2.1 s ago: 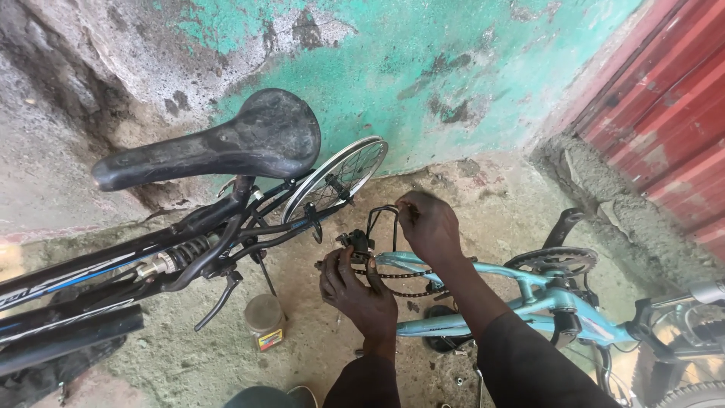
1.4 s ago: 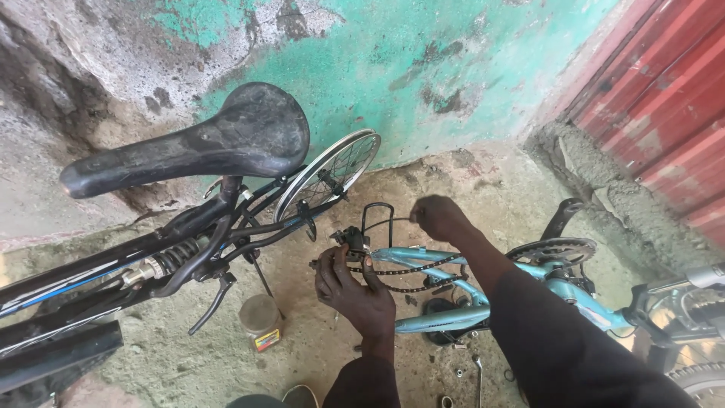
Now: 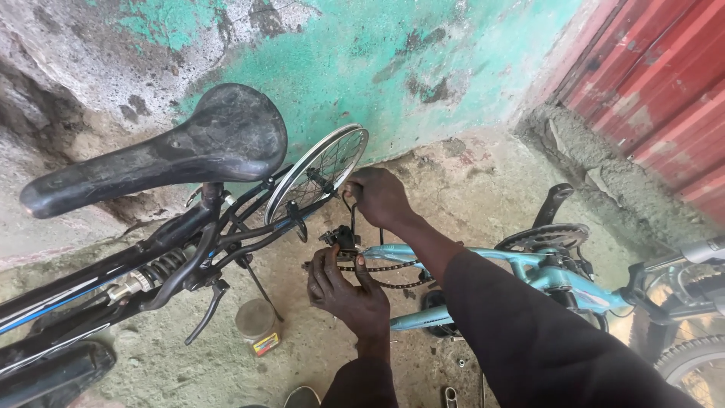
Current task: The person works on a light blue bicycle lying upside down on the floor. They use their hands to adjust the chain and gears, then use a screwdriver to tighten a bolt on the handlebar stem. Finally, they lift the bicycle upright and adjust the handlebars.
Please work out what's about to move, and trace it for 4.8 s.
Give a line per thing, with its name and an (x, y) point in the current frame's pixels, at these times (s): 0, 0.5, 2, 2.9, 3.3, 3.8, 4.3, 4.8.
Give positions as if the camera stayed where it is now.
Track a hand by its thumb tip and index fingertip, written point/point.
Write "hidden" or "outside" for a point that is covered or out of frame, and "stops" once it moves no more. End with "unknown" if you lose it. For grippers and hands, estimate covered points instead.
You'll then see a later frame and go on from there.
light blue bicycle: (549, 279) (552, 280) (553, 282) (554, 273) (575, 279) (518, 271) (513, 264) (509, 266)
black rear derailleur: (341, 239) (345, 238) (349, 236) (345, 224) stops
black gear cable: (351, 213) (390, 221) (385, 222) (390, 218) stops
left hand: (356, 253)/(337, 242) (360, 251)/(339, 239) (366, 250)/(345, 235) (409, 249)/(402, 240) (537, 292)/(515, 263) (526, 274)/(514, 284) (518, 278)/(510, 300) (502, 287)/(494, 304)
right hand: (351, 182)/(346, 187) (433, 230)/(427, 229) (428, 237)/(409, 241) (554, 393)/(543, 362) (588, 328)/(583, 317) (610, 274)/(606, 271) (572, 256)/(554, 270) (608, 287)/(614, 299)

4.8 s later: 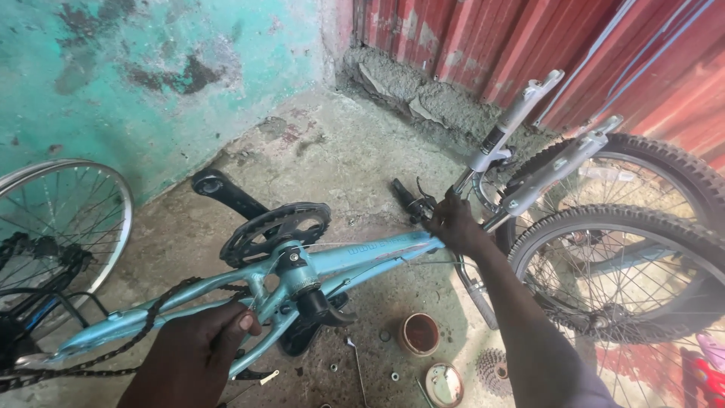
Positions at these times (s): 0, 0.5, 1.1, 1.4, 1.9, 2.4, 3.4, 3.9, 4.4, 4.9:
light blue bicycle: (294, 267) (295, 267) (285, 272) (288, 272) (312, 263) (312, 272) (309, 269) (324, 264) (313, 269) (324, 262)
black rear derailleur: (9, 340) (9, 340) (9, 340) (9, 340) outside outside outside outside outside (1, 346)
left hand: (246, 322)/(255, 340) (235, 317)/(246, 327) (236, 319)/(231, 294) (240, 318)/(225, 283) (26, 370)/outside (88, 358)/(76, 308) (136, 325)/(144, 323) (40, 344)/(20, 314) outside outside
right hand: (425, 226)/(436, 234) (430, 265)/(434, 274) (427, 230)/(426, 229) (427, 233)/(426, 237) (436, 221)/(439, 232) (436, 235)/(436, 245) stops

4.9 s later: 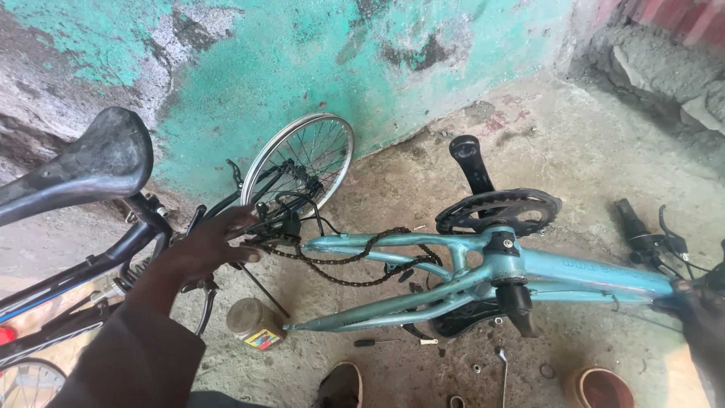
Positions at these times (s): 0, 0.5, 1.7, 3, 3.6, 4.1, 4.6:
light blue bicycle: (502, 258) (513, 267) (521, 273) (510, 268) (463, 256) (474, 250) (495, 261)
left hand: (257, 262)/(252, 206) (237, 247)/(262, 228) (237, 243)/(270, 222) (323, 248)/(291, 240) (306, 257)/(291, 244) (327, 246)/(294, 229) (329, 255)/(292, 236)

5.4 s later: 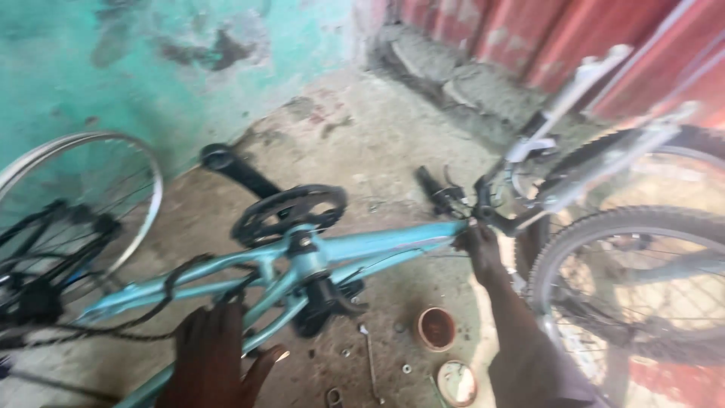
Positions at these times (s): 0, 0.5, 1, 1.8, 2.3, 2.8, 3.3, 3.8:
light blue bicycle: (306, 255) (335, 250) (332, 271) (277, 306) (274, 294) (278, 294) (280, 298) (286, 292)
black rear derailleur: (36, 304) (36, 304) (60, 323) outside outside outside outside outside
left hand: (280, 348)/(246, 309) (281, 364)/(262, 314) (21, 302)/(13, 312) outside/(5, 374) (68, 367)/outside (76, 368)/(20, 374) (68, 375)/outside (70, 364)/outside
right hand: (472, 221)/(461, 231) (469, 225)/(467, 226) (361, 273)/(348, 254) (36, 289)/(35, 285) outside outside (15, 334)/outside (11, 334)/outside

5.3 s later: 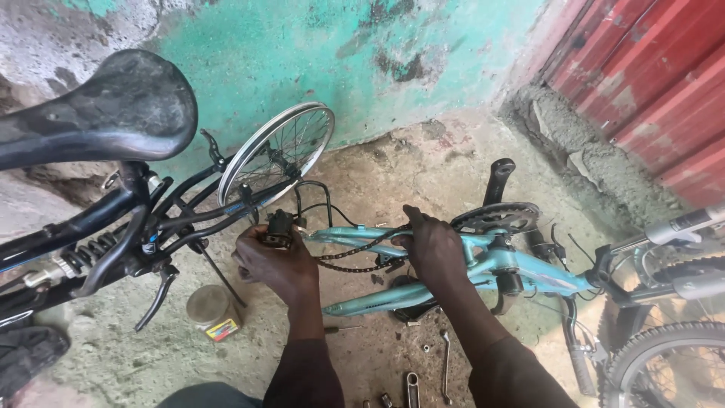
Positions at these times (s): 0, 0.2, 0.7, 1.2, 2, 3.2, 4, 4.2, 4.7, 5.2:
light blue bicycle: (500, 256) (501, 250) (505, 253) (505, 251) (507, 252) (497, 254) (492, 260) (488, 252) stops
left hand: (291, 228)/(262, 226) (295, 238)/(265, 229) (302, 237)/(275, 225) (305, 234)/(306, 226) (309, 315)/(305, 222) (306, 321)/(301, 231) (299, 324)/(295, 231) (298, 322)/(290, 232) (298, 326)/(282, 235) (300, 327)/(279, 236)
right hand: (400, 241)/(406, 211) (400, 233)/(403, 207) (404, 235)/(406, 211) (405, 234)/(406, 212) (407, 238)/(407, 219) (571, 249)/(575, 249) (595, 249)/(593, 251) (574, 262)/(574, 263) (571, 270)/(564, 265) (578, 262)/(573, 264)

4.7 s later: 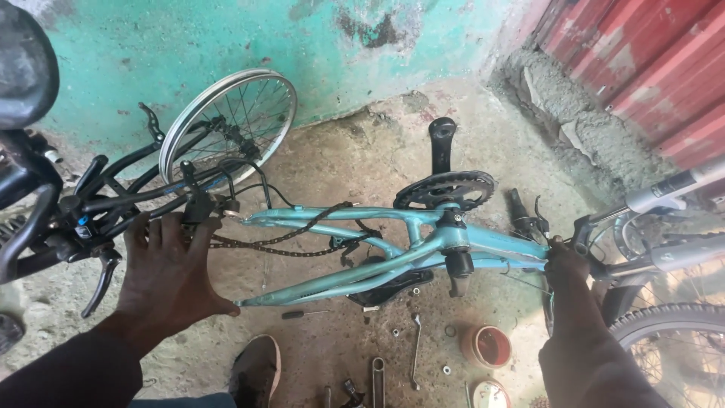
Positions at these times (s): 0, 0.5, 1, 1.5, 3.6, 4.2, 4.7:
black rear derailleur: (201, 209) (196, 205) (198, 203) (202, 199) (244, 187) (222, 191) (211, 187)
left hand: (235, 313)/(209, 215) (237, 315)/(206, 216) (235, 316)/(207, 217) (223, 320)/(223, 202) (195, 183)/(217, 198) (152, 145)/(175, 154) (198, 201)/(191, 193)
right hand: (554, 247)/(548, 242) (560, 239)/(555, 241) (555, 241)/(561, 244) (551, 242)/(547, 244) (404, 385)/(410, 354) (392, 391)/(395, 353) (388, 392)/(394, 357)

